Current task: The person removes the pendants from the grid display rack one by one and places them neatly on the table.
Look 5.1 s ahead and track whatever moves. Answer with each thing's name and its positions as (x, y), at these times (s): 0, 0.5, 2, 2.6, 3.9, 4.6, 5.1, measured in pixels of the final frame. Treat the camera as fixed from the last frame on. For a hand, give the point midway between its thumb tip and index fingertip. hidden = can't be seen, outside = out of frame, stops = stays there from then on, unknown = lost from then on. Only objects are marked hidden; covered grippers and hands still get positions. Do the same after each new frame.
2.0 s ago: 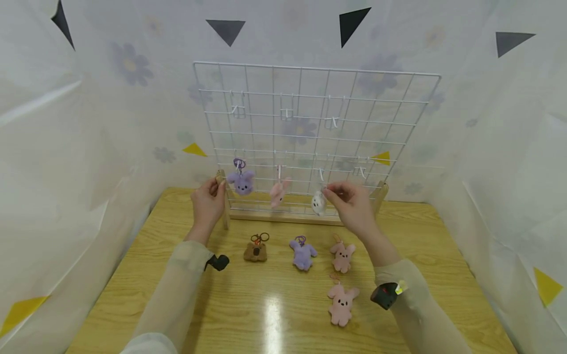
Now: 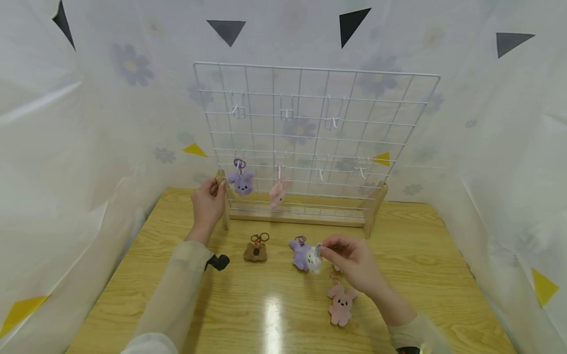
white plush bear pendant: (314, 260) (307, 274) (299, 306) (299, 300) stops
right hand: (324, 252) (317, 266) (305, 296) (302, 283) (306, 264) (297, 226) (291, 201)

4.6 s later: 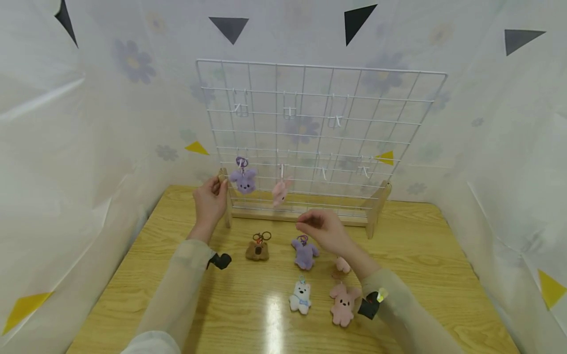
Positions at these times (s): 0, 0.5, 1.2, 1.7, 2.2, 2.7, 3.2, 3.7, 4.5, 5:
pink plush bunny pendant: (281, 192) (281, 192) (281, 192) (280, 193) (280, 193) (283, 190) (280, 199) (277, 206) (276, 223) (277, 241)
right hand: (299, 225) (293, 200) (287, 179) (284, 176) (285, 173) (286, 170) (286, 174) (283, 178) (281, 201) (282, 218)

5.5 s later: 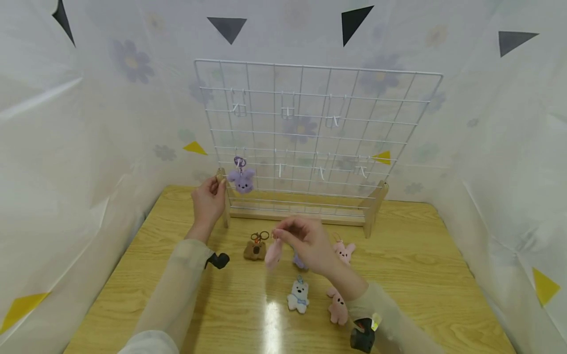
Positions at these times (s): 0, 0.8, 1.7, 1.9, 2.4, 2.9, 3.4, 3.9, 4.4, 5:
pink plush bunny pendant: (274, 255) (275, 278) (272, 301) (272, 300) (270, 295) (272, 292) stops
right hand: (279, 234) (277, 261) (272, 279) (273, 273) (269, 263) (272, 258) (276, 256) (276, 250) (276, 229) (272, 209)

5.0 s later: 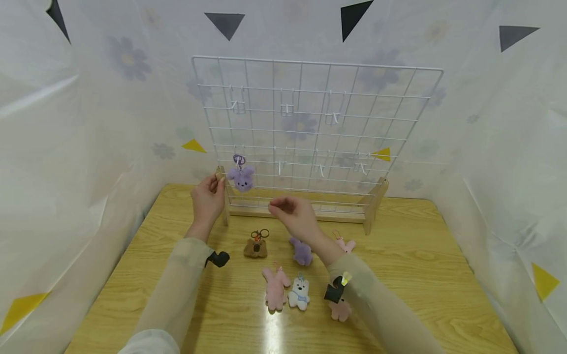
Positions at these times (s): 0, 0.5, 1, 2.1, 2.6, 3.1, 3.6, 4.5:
right hand: (271, 207) (262, 194) (254, 183) (246, 163) (242, 163) stops

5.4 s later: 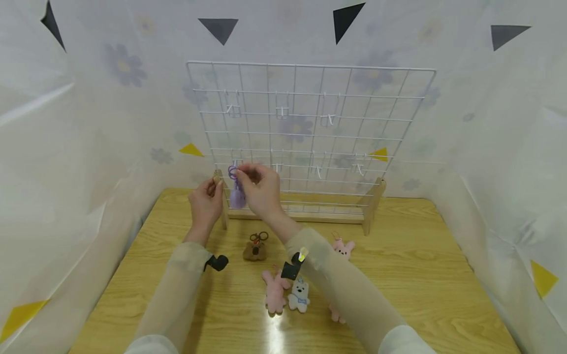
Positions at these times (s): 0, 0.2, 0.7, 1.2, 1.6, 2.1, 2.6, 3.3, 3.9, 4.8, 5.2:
purple plush bunny pendant: (237, 197) (240, 199) (238, 206) (238, 215) (242, 221) (243, 232) (243, 248) (242, 267) (241, 282) (244, 304) (243, 314)
right hand: (238, 171) (237, 174) (237, 179) (239, 189) (241, 196) (243, 208) (243, 224) (239, 247) (238, 263) (241, 284) (239, 293)

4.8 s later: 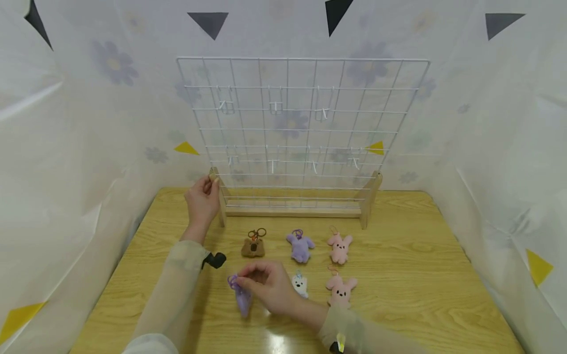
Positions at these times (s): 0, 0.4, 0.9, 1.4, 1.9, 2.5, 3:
purple plush bunny pendant: (243, 301) (241, 311) (243, 296) (245, 290) (248, 288) stops
right hand: (239, 282) (237, 291) (241, 274) (242, 265) (244, 263) (249, 258) (253, 252)

